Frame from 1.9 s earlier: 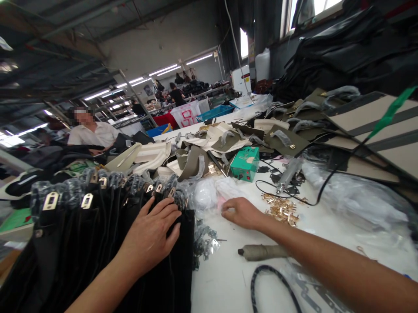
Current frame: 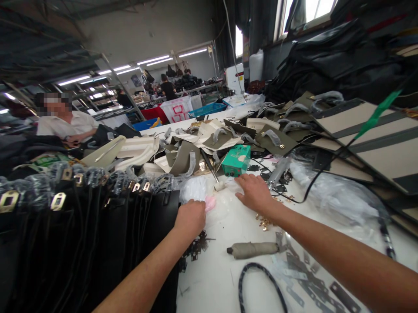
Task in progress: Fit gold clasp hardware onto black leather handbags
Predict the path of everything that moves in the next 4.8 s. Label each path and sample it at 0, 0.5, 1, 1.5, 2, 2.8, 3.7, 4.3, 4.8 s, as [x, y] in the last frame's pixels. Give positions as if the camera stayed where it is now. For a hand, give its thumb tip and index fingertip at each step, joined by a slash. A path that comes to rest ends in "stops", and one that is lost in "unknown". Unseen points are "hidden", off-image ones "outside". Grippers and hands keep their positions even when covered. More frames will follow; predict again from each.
white tissue-wrapped hardware packet: [240, 188] [249, 190] [402, 218] [328, 187] hidden hidden hidden hidden hidden
white tissue-wrapped hardware packet: [194, 190] [199, 188] [205, 191] [201, 192] [195, 197] [175, 203] [208, 202] [212, 201] [232, 213]
clear plastic bag: [201, 195] [203, 194] [205, 194] [203, 195] [201, 197] [193, 201] [207, 207] [212, 205] [227, 209]
small pink paper slip: [210, 203] [208, 206] [213, 203] [210, 205] [210, 206] [205, 210] hidden hidden hidden
left hand: [203, 211]/[202, 214] [199, 199]/[201, 203] [201, 209]/[204, 205] [202, 212]/[203, 204] [208, 211]/[204, 212] [205, 219]/[207, 221] [195, 191]/[195, 185] [198, 196]/[196, 188] [213, 193]/[215, 192]
right hand: [237, 194]/[235, 185] [255, 193]/[248, 185] [406, 223]/[388, 208] [338, 188]/[332, 184] [286, 225]/[276, 216] [214, 181]/[211, 179] [215, 208]/[213, 198] [205, 213]/[210, 193] [217, 195]/[215, 202]

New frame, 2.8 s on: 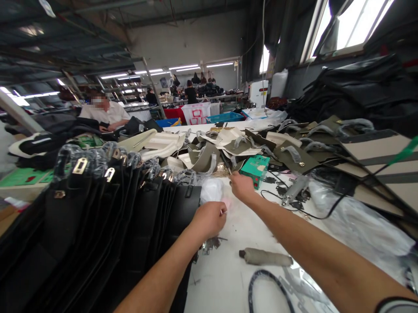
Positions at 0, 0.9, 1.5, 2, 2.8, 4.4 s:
white tissue-wrapped hardware packet: [212, 190] [225, 198] [228, 198] [247, 208] outside outside
clear plastic bag: [217, 196] [225, 204] [229, 203] [245, 209] outside [246, 246]
small pink paper slip: [227, 206] hidden hidden hidden hidden outside
left hand: [223, 215]/[225, 218] [218, 187]/[216, 182] [219, 193]/[216, 185] [235, 193]/[234, 192] [366, 307]/[333, 290] [198, 270]/[199, 263]
right hand: [233, 182]/[229, 181] [233, 208]/[231, 198] [223, 210]/[228, 193] [239, 194]/[235, 202] outside outside

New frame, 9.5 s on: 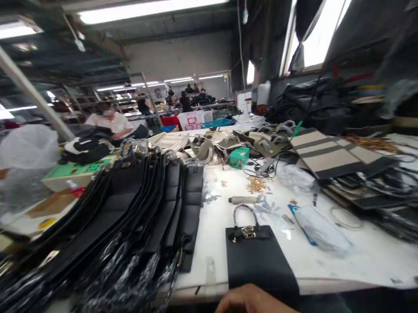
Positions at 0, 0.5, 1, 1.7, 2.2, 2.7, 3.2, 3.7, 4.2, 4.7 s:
white tissue-wrapped hardware packet: [321, 230] [311, 221] [304, 204] [221, 176] [216, 182] [216, 177] [218, 179] [217, 176] [219, 169] [218, 169]
right hand: outside [315, 231]/[325, 213] [308, 214]/[310, 195] [224, 172]/[223, 173] [220, 174]/[218, 178] [221, 170]/[224, 172] [222, 172]/[224, 174] [221, 164]/[224, 167] [221, 152]/[224, 158] [225, 155]/[225, 158]

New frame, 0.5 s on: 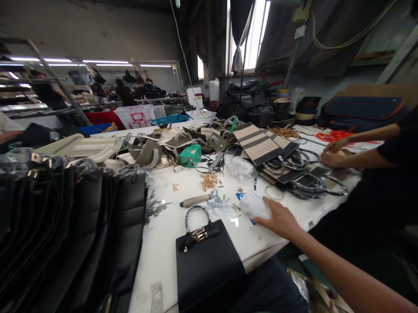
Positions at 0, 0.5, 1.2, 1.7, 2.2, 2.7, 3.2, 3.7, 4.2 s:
white tissue-wrapped hardware packet: [255, 207] [246, 195] [168, 184] [163, 191] [163, 186] [166, 187] [164, 184] [164, 176] [163, 177]
right hand: [257, 215]/[264, 196] [250, 203]/[251, 185] [170, 178]/[171, 180] [166, 181]/[167, 186] [167, 177]/[172, 178] [169, 178]/[172, 180] [167, 169]/[172, 172] [162, 156]/[168, 162] [168, 159]/[171, 162]

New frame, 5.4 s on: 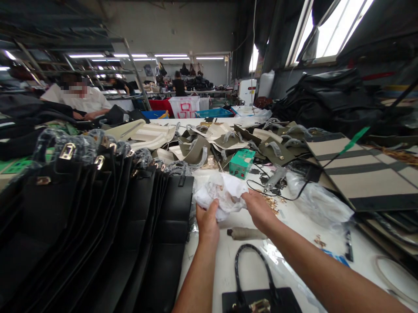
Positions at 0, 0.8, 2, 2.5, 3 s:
white tissue-wrapped hardware packet: [221, 195] [225, 195] [260, 211] [281, 207] [288, 208]
left hand: [217, 199]/[205, 190] [215, 201]/[210, 189] [216, 199]/[215, 188] [200, 196]/[198, 192] [201, 190]/[202, 184]
right hand: [238, 192]/[232, 194] [242, 191]/[234, 190] [258, 221]/[252, 210] [278, 219]/[268, 205] [284, 226]/[276, 214]

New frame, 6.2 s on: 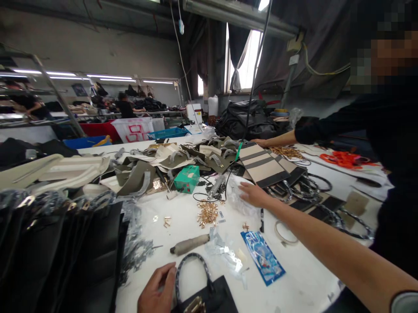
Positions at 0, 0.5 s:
white tissue-wrapped hardware packet: [242, 193] [249, 199]
right hand: [241, 189]/[240, 181] [254, 280]/[247, 268]

